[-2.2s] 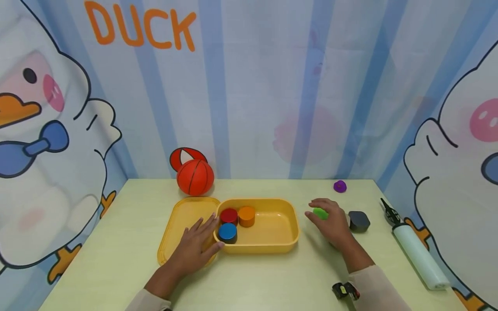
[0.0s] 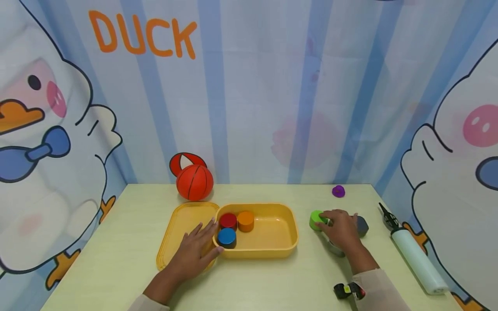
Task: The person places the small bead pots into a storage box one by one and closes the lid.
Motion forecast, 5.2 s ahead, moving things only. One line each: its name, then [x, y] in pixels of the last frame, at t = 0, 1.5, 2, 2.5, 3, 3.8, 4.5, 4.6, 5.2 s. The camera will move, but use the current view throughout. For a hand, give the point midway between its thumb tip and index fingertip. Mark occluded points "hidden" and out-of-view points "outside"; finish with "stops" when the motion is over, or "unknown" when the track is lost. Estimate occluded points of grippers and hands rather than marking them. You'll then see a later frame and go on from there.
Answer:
round green-lidded bead pot: [318, 220] [298, 205] [280, 208] [264, 217] [255, 227] [247, 236] stops
right hand: [312, 215] [294, 203] [277, 206] [263, 214] [255, 224] [247, 230] [247, 231] [247, 231] [254, 225]

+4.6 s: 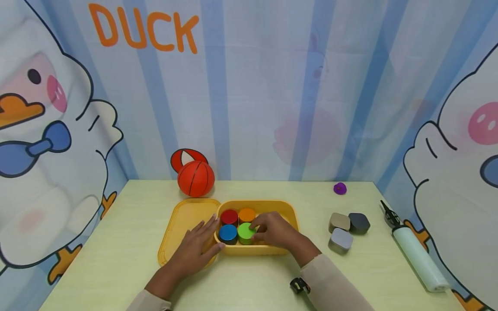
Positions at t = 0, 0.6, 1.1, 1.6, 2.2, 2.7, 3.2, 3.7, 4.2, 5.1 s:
square light grey bead pot: [340, 241] [340, 241] [340, 241] [340, 241] [340, 241] [340, 241] [340, 240] [341, 240] [340, 241] [321, 216]
right hand: [249, 228] [255, 222] [268, 214] [289, 213] [307, 219] [330, 224] [333, 231] [333, 235] [333, 235] [318, 213]

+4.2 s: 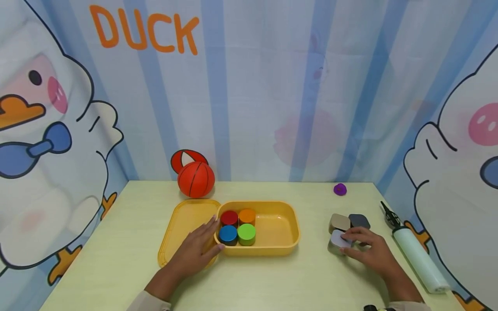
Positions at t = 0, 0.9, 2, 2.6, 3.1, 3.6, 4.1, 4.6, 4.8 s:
square light grey bead pot: [340, 242] [322, 217] [274, 210] [268, 214] [265, 216] stops
right hand: [333, 236] [318, 214] [274, 207] [268, 211] [264, 212] [265, 214] [264, 214] [267, 210] [272, 207]

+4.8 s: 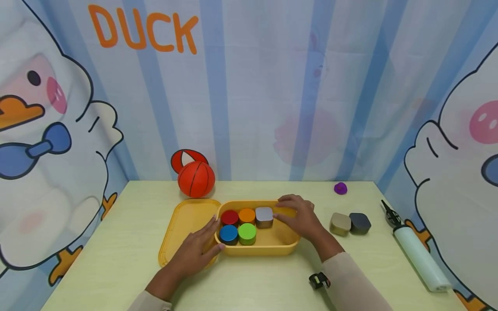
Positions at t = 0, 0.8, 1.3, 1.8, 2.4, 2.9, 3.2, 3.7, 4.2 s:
square beige bead pot: [340, 224] [340, 224] [340, 224] [340, 224] [339, 224] [339, 224] [336, 224] [335, 219] [328, 211]
right hand: [273, 206] [310, 206] [329, 212] [336, 217] [335, 220] [335, 221] [333, 220] [330, 218] [325, 210]

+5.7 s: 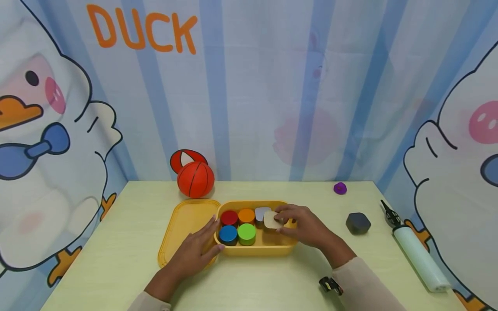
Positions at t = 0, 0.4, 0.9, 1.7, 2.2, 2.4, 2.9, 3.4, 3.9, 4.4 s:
square beige bead pot: [272, 222] [267, 230] [266, 233] stops
right hand: [272, 220] [268, 225] [266, 228] [267, 228] [276, 217] [284, 215] [306, 212] [326, 216] [338, 216] [344, 217]

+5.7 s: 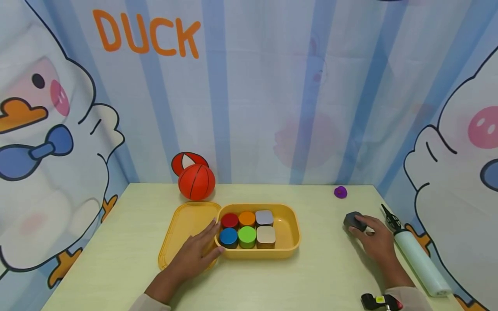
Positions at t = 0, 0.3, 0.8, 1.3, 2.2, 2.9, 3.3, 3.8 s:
square dark grey bead pot: [355, 222] [342, 217] [315, 210] [295, 214] [285, 218] [282, 225] stops
right hand: [345, 217] [334, 215] [311, 209] [292, 211] [283, 214] [279, 219] [279, 221] [283, 217]

